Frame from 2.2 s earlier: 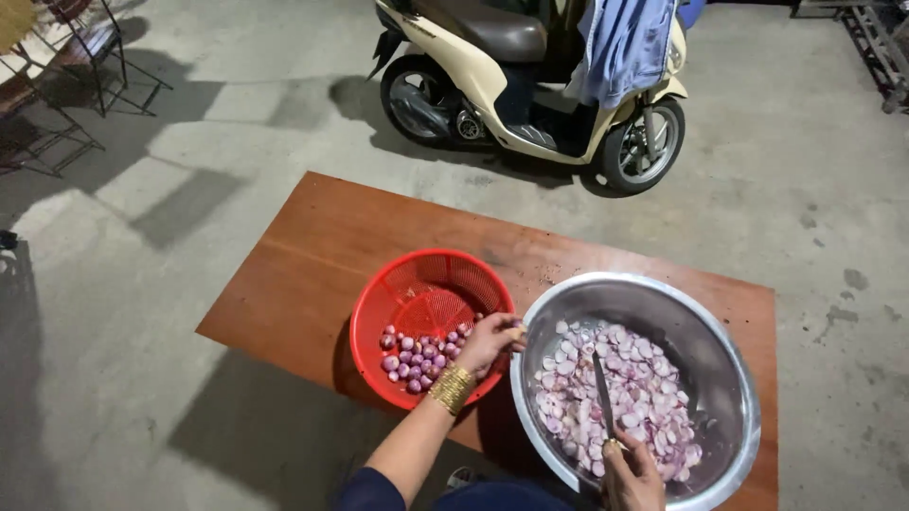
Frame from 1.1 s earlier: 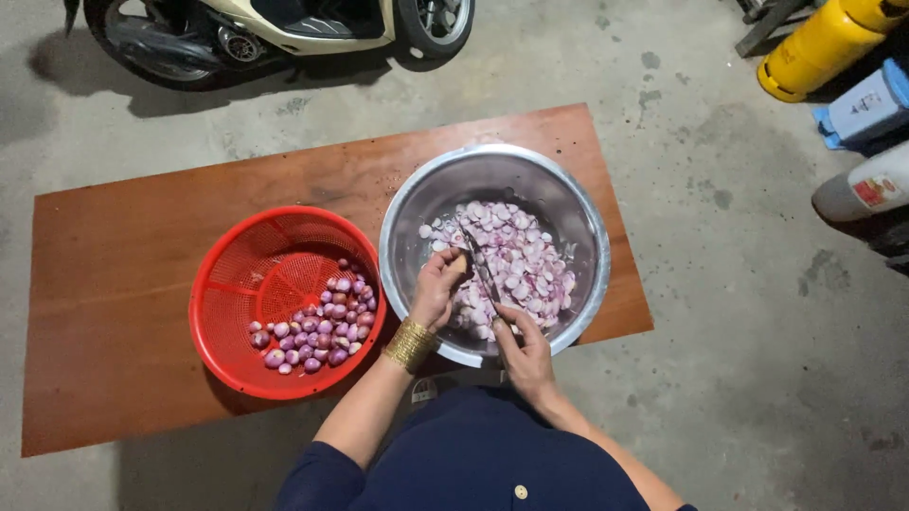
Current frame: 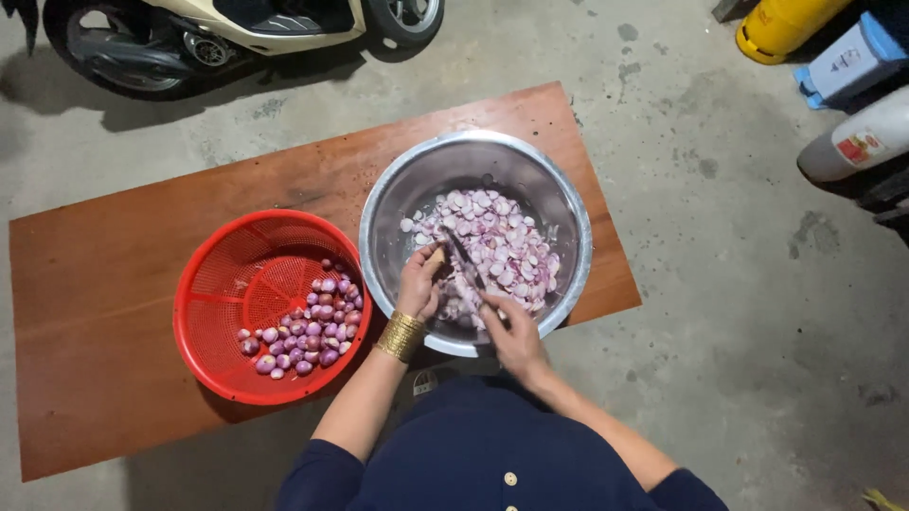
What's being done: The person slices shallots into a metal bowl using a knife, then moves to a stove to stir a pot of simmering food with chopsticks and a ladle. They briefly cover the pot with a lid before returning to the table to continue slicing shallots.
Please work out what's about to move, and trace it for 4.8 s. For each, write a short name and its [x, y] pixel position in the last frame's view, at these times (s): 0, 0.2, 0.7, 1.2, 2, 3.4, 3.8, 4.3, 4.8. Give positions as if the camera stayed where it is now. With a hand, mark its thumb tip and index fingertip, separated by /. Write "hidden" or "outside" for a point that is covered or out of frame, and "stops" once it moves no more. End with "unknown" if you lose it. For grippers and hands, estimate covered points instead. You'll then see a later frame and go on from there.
kitchen knife: [472, 273] [475, 261] [472, 265] [475, 272] [483, 269] [487, 267] [490, 266] [482, 285] [486, 286]
peeled purple shallot: [440, 253] [457, 263] [454, 259] [448, 255] [460, 254] [467, 257] [472, 263] [456, 257] [457, 257]
left hand: [442, 250]/[441, 244] [455, 261]/[454, 254] [454, 262]/[450, 252] [451, 253]/[450, 247] [463, 258]/[461, 252] [469, 257]/[470, 253] [477, 262]/[478, 257] [462, 257]/[459, 250] [466, 262]/[460, 251]
right hand: [482, 308]/[481, 293] [484, 294]/[482, 281] [484, 299]/[482, 283] [486, 308]/[484, 291] [493, 301]/[490, 284] [495, 300]/[493, 284] [497, 300]/[496, 283] [495, 322]/[493, 303] [497, 323]/[495, 304]

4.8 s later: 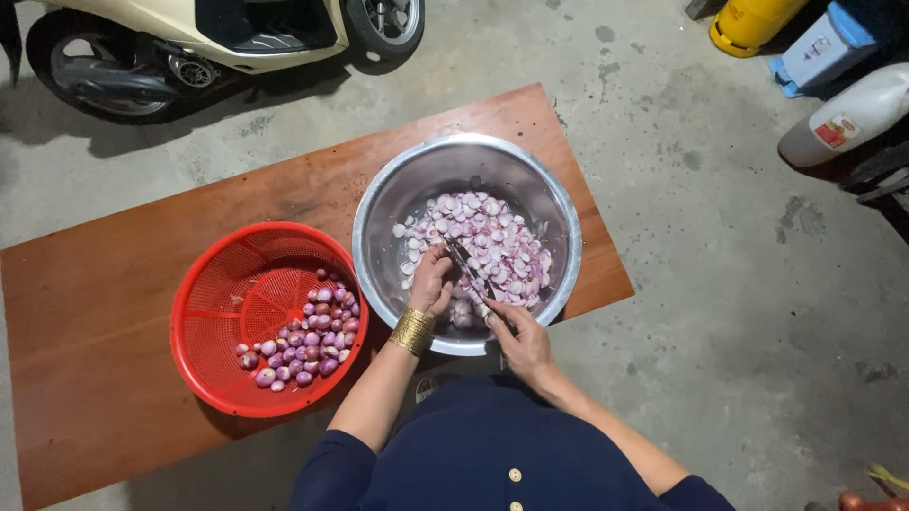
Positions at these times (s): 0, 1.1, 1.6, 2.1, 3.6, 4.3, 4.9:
kitchen knife: [477, 282] [488, 279] [487, 272] [474, 276] [472, 248] [464, 272] [465, 270]
peeled purple shallot: hidden hidden hidden [326, 287] [454, 257] [431, 250] [433, 248]
left hand: [457, 261]/[451, 250] [480, 277]/[475, 268] [323, 286]/[319, 284] [341, 294]/[325, 278] [456, 257]/[452, 251] [435, 246]/[434, 246] [433, 241]/[433, 244]
right hand: [491, 318]/[488, 299] [500, 297]/[497, 281] [501, 298]/[501, 286] [491, 312]/[491, 296] [484, 286]/[482, 271] [479, 308]/[475, 289] [480, 308]/[477, 289]

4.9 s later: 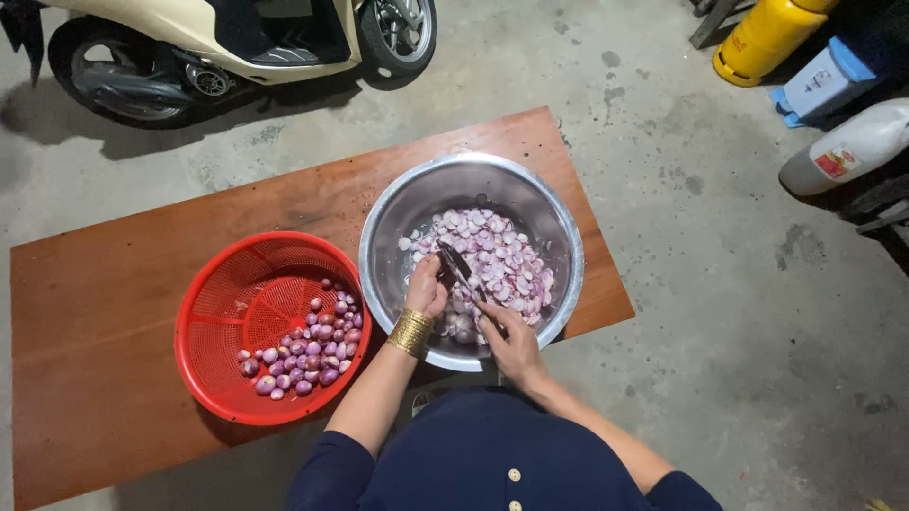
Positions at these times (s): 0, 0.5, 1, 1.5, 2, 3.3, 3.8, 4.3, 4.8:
kitchen knife: [469, 285] [480, 267] [479, 269] [481, 277] [474, 287] [484, 269] [502, 271] [515, 297] [487, 293]
peeled purple shallot: [438, 261] [463, 264] [460, 260] [454, 259] [444, 262] [465, 260] hidden hidden hidden
left hand: [437, 255]/[437, 258] [463, 260]/[461, 262] [463, 259]/[464, 261] [459, 281]/[463, 265] [450, 277]/[453, 262] [471, 259]/[472, 254] [455, 270]/[452, 260] [399, 269]/[400, 258] [494, 303]/[492, 292]
right hand: [482, 323]/[479, 304] [489, 298]/[487, 282] [490, 302]/[489, 286] [492, 312]/[491, 294] [487, 322]/[486, 304] [494, 301]/[494, 283] [513, 301]/[512, 287] [530, 316]/[533, 297] [506, 331]/[520, 280]

